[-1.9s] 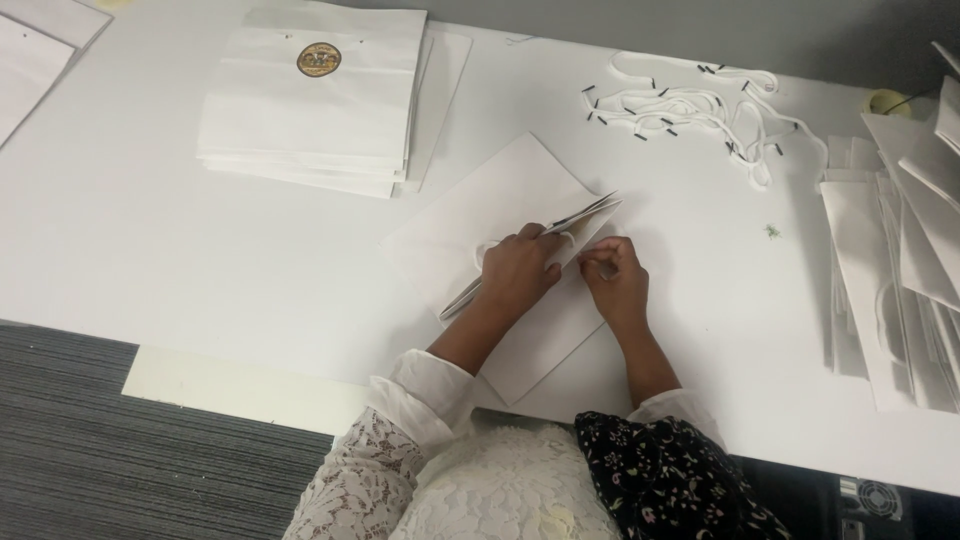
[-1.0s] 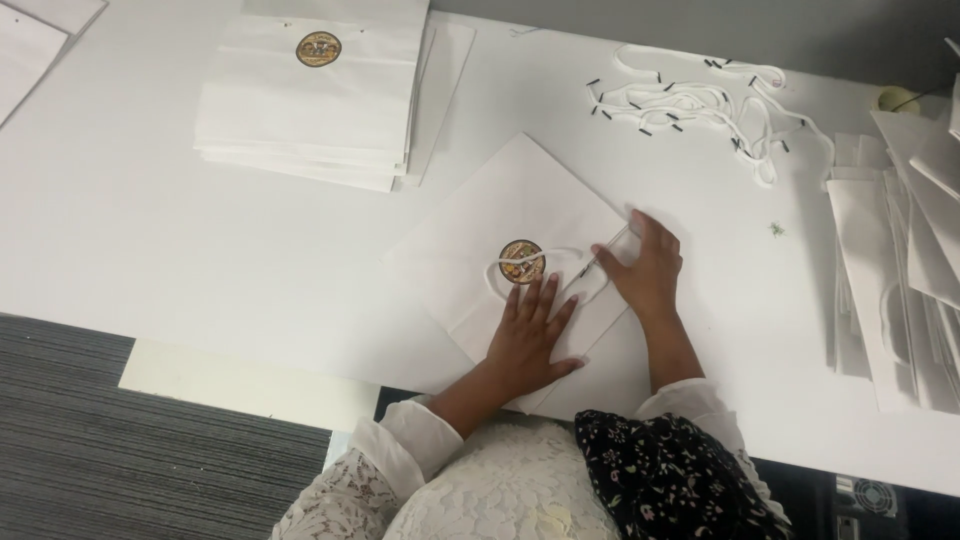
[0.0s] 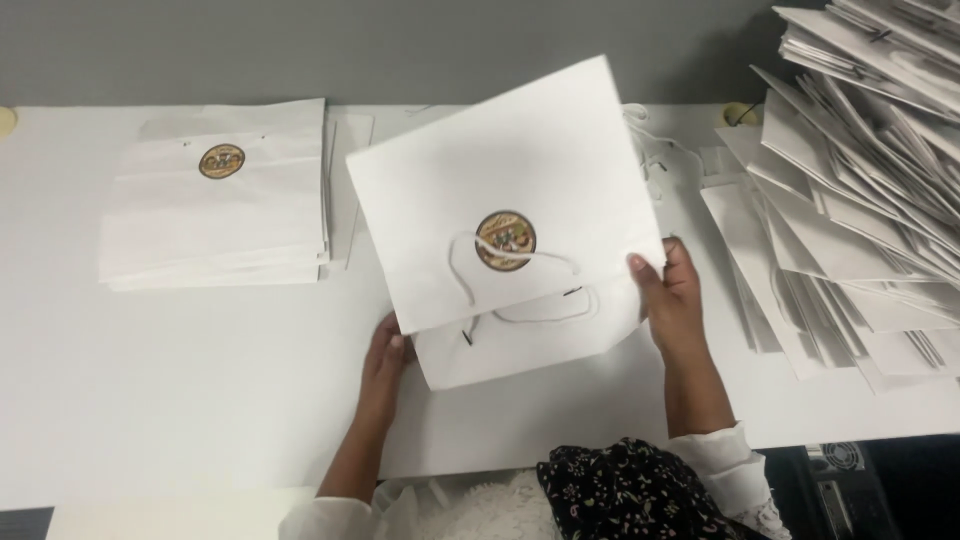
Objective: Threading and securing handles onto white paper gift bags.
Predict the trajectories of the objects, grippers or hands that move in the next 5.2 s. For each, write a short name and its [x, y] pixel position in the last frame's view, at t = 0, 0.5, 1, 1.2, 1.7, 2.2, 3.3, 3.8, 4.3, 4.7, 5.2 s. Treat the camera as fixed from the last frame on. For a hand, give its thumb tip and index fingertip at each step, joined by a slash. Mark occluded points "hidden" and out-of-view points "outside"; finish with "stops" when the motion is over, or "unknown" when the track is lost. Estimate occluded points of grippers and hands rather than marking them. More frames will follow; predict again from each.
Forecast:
white cord handle with black tips: hidden hidden hidden hidden hidden hidden hidden hidden [528, 280] [532, 281] [503, 269]
white cord handle with black tips: hidden hidden hidden hidden hidden hidden hidden [535, 202] [493, 263] [495, 263] [473, 246]
bunch of white cords with black tips: [591, 146] [591, 146] [591, 146] [591, 146] [591, 146] [582, 148] [580, 162] [573, 158] [579, 164] [583, 167] [601, 158]
left hand: [401, 333]/[397, 310] [453, 341]/[460, 339] [454, 343]/[457, 341] [459, 343]/[459, 341] [459, 351]/[460, 342] [459, 350]/[458, 344] [459, 352]/[460, 346] [461, 353]/[462, 346] [463, 354]/[464, 348] [506, 357]/[505, 317] [519, 311]/[487, 263]

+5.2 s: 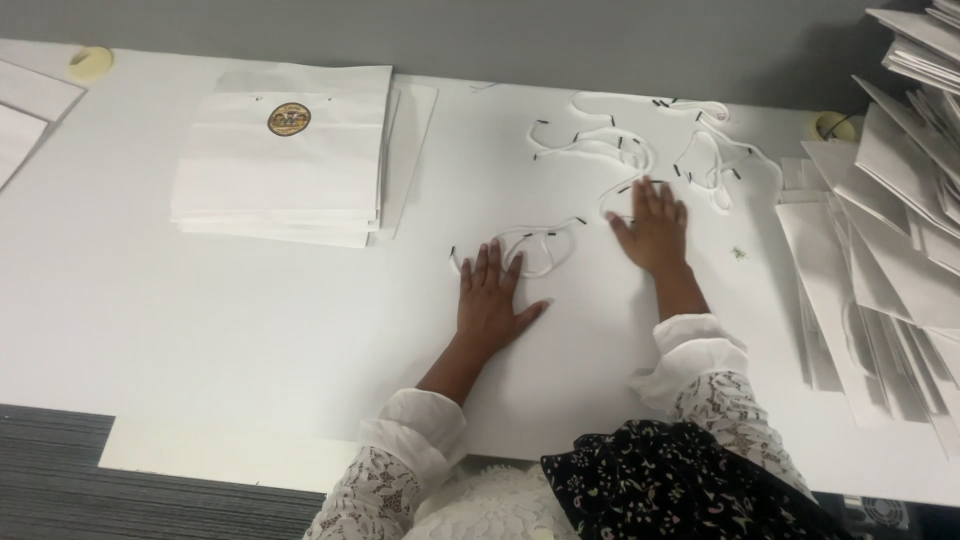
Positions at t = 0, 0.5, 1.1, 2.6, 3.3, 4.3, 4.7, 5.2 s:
white paper gift bag with round logo: [282, 143] [282, 143] [282, 143] [282, 143] [280, 162] [354, 202] [352, 201] [485, 333]
white cord handle with black tips: [535, 261] [538, 252] [517, 262] [611, 233] [609, 250] stops
white cord handle with black tips: [507, 234] [503, 226] [549, 191] [579, 172] stops
bunch of white cords with black tips: [653, 154] [681, 159] stops
left hand: [546, 306]/[520, 253] [543, 304]/[517, 254] [512, 324]/[506, 293] [516, 333]/[512, 301] [363, 230]/[319, 193] [406, 278]/[385, 230] [396, 289]/[386, 256] [561, 440]/[560, 379]
right hand: [607, 218]/[635, 181] [606, 222]/[612, 188] [576, 213]/[607, 176] [575, 245]/[599, 215] [510, 311]/[507, 289] [513, 308]/[511, 286] [518, 303]/[517, 282] [577, 240]/[580, 215]

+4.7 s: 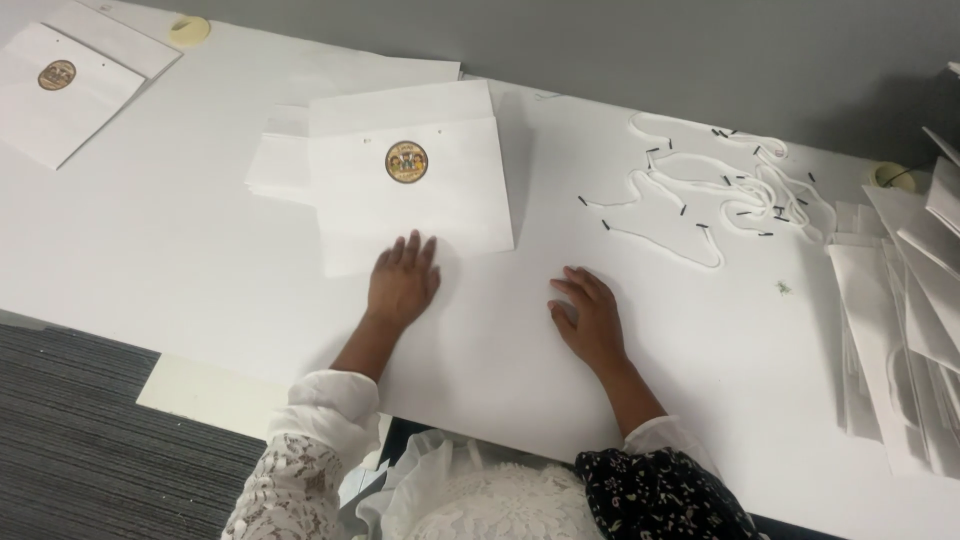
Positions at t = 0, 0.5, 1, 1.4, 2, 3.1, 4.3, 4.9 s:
white paper gift bag with round logo: [410, 183] [522, 327] [543, 307] [547, 305] [546, 306] [551, 320] stops
white cord handle with black tips: [669, 251] [669, 251] [685, 264] [688, 266] [676, 259] [581, 311] [568, 301] [565, 305]
left hand: [438, 274]/[432, 241] [581, 445]/[588, 386] [608, 415]/[613, 356] [500, 324]/[483, 288] [503, 321]/[503, 293] [492, 314]/[504, 306] [478, 306]/[490, 299] [488, 309]/[489, 304]
right hand: [556, 305]/[557, 284] [621, 253]/[628, 229] [627, 239]/[631, 225] [630, 241]/[636, 238] [627, 234]/[631, 232] [516, 324]/[515, 315] [512, 314]/[512, 312] [505, 318]/[506, 311]

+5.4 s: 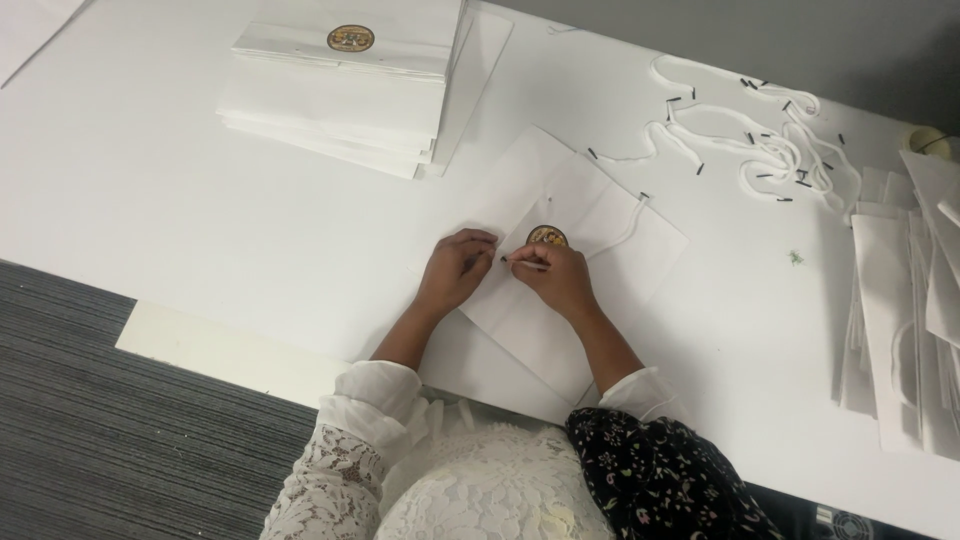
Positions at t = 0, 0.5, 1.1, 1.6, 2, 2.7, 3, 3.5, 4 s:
white cord handle with black tips: [590, 255] [589, 255] [591, 259] [589, 262] [562, 265] [560, 271] [559, 297] stops
left hand: [487, 254]/[492, 252] [481, 257]/[496, 247] [484, 262]/[495, 252] [485, 255]/[488, 246] [487, 252]/[485, 242] [497, 281]/[496, 249] [487, 277]/[494, 256] [516, 219]/[524, 211] [516, 231]/[529, 209]
right hand: [513, 266]/[512, 259] [509, 262]/[511, 258] [512, 263]/[513, 255] [512, 272]/[516, 260] [566, 252]/[578, 232] [609, 223]/[612, 217] [572, 228]/[573, 220] [573, 229]/[571, 221] [558, 218]/[561, 215]

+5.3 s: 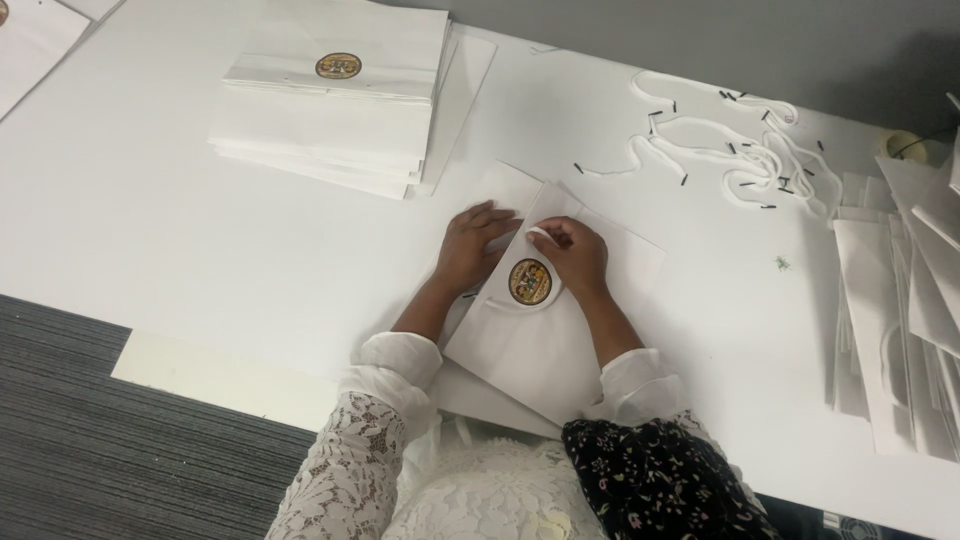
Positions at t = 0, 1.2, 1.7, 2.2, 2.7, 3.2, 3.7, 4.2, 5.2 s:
white paper gift bag with round logo: [538, 295] [539, 295] [539, 296] [538, 295] [536, 298] [522, 294] [541, 302] [539, 282] [522, 261]
white cord handle with black tips: [549, 303] [548, 303] [548, 303] [549, 302] [555, 311] [558, 319] [558, 276] hidden hidden
white cord handle with black tips: [634, 147] [634, 147] [634, 147] [634, 147] [634, 147] [634, 147] [634, 147] [634, 147] [607, 130]
left hand: [508, 249]/[518, 221] [509, 233]/[509, 227] [500, 233]/[507, 215] [476, 294]/[489, 271] [510, 322]/[529, 269] [509, 286]/[504, 214] [518, 288]/[489, 259] [464, 232]/[455, 210] [457, 232]/[447, 220]
right hand: [530, 237]/[538, 231] [533, 242]/[536, 228] [541, 236]/[541, 225] [559, 224]/[555, 215] [559, 218]/[554, 207] [522, 257]/[510, 228] [595, 348]/[603, 308] [613, 237]/[627, 220] [580, 145]/[582, 150]

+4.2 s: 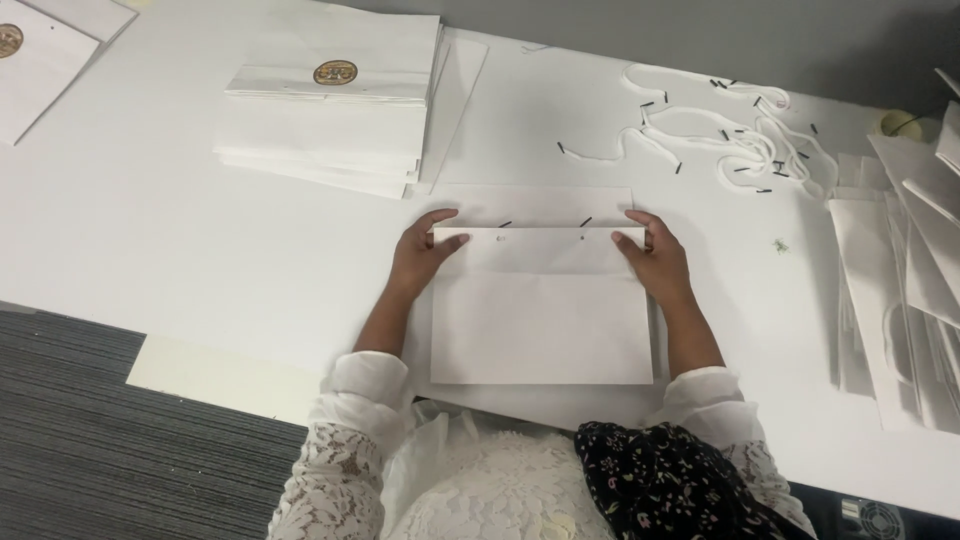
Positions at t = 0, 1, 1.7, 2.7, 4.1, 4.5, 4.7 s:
white paper gift bag with round logo: [542, 285] [524, 265] [540, 273] [547, 268] stops
white cord handle with black tips: [626, 138] [604, 129] [651, 278] [530, 324] stops
left hand: [464, 239]/[455, 217] [456, 239]/[447, 227] [454, 242]/[447, 231] [473, 249]/[493, 246] [488, 240]/[496, 232] [491, 249]/[497, 232] [488, 252]/[497, 234]
right hand: [615, 237]/[628, 218] [579, 144]/[581, 149] [655, 250]/[648, 259] [510, 265]/[508, 266] [506, 264]/[510, 270] [503, 259]/[506, 262] [501, 257]/[504, 260]

